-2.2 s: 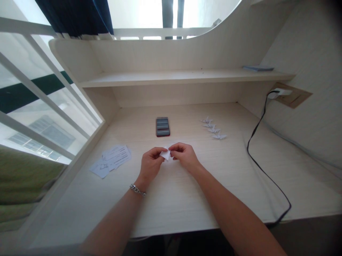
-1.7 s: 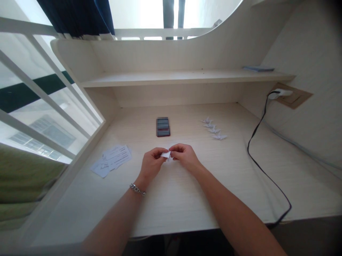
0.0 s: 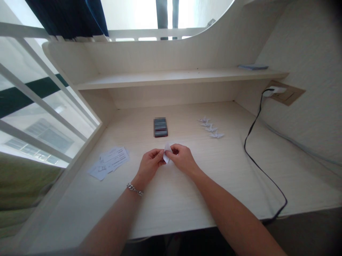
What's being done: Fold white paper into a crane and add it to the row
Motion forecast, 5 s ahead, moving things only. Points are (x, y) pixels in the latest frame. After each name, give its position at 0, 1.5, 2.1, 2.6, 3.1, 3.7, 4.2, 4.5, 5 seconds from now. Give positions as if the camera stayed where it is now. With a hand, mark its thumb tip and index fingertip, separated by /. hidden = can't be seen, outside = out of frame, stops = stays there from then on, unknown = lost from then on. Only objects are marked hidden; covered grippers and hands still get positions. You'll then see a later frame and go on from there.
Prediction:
left hand: (165, 153)/(167, 153) (164, 154)/(164, 150) (163, 153)/(165, 149) (163, 154)/(163, 152) (165, 153)/(166, 152) (165, 153)/(164, 154) (168, 156)/(168, 158) (169, 158)/(169, 159) (170, 158)/(170, 161)

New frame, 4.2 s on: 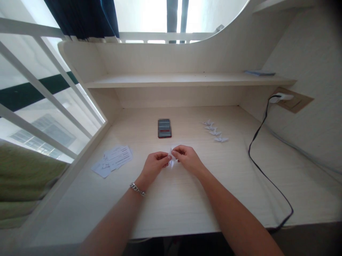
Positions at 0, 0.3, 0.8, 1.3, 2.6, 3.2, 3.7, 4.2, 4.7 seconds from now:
partly folded white paper crane: (173, 159) (172, 162) (173, 161) (173, 160) (171, 154) (171, 153) (172, 153) stops
left hand: (172, 157)/(172, 159) (174, 159)/(173, 160) (174, 159)/(174, 163) (174, 160)/(174, 163) (171, 157)/(169, 151) (172, 158)/(170, 151) (173, 159)/(171, 151) (173, 158)/(173, 159) (174, 158)/(174, 160)
right hand: (173, 153)/(171, 154) (173, 153)/(171, 154) (172, 154)/(172, 155) (177, 146)/(173, 151) (172, 153)/(170, 153) (172, 152)/(171, 152) (172, 150)/(172, 151) stops

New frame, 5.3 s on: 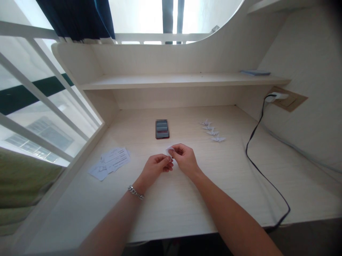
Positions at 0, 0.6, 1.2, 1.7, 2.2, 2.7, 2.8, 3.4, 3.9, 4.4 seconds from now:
left hand: (171, 159)/(173, 163) (173, 163)/(171, 165) (164, 156)/(164, 154) (165, 156)/(164, 153) (166, 155)/(166, 153) (165, 155)/(165, 158) stops
right hand: (170, 150)/(170, 151) (169, 152)/(170, 151) (168, 156)/(166, 153) (167, 157)/(169, 153) (167, 154)/(172, 151) (166, 155)/(168, 158) (167, 154)/(168, 156) (169, 153)/(168, 153) (168, 157)/(167, 158) (169, 156)/(169, 158)

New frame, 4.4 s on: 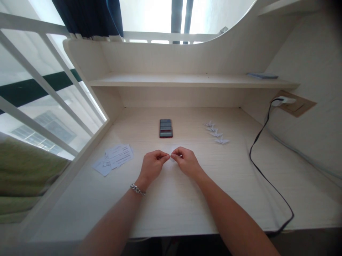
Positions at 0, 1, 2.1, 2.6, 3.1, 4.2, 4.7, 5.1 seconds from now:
partly folded white paper crane: (171, 157) (169, 153) (171, 154) (169, 152) stops

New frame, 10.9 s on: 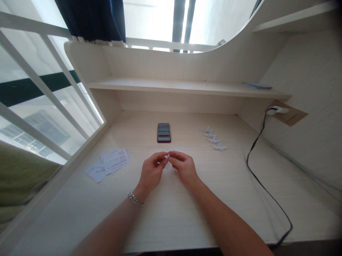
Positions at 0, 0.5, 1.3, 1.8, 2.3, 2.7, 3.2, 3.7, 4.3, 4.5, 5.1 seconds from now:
left hand: (168, 160)/(168, 154) (169, 161)/(168, 154) (168, 161)/(168, 155) (168, 161)/(168, 155) (168, 161)/(168, 155) (169, 162)/(170, 156) (166, 159)/(163, 153) (167, 159)/(166, 160) (165, 158)/(165, 161) (168, 161)/(167, 164) (166, 157)/(165, 164)
right hand: (169, 159)/(169, 153) (170, 158)/(171, 153) (169, 159)/(171, 155) (170, 158)/(172, 156) (170, 159)/(174, 155) (171, 159)/(174, 155) (166, 162)/(167, 159) (166, 162)/(167, 162) (164, 164)/(164, 169) (165, 163)/(167, 168) (167, 162)/(168, 169)

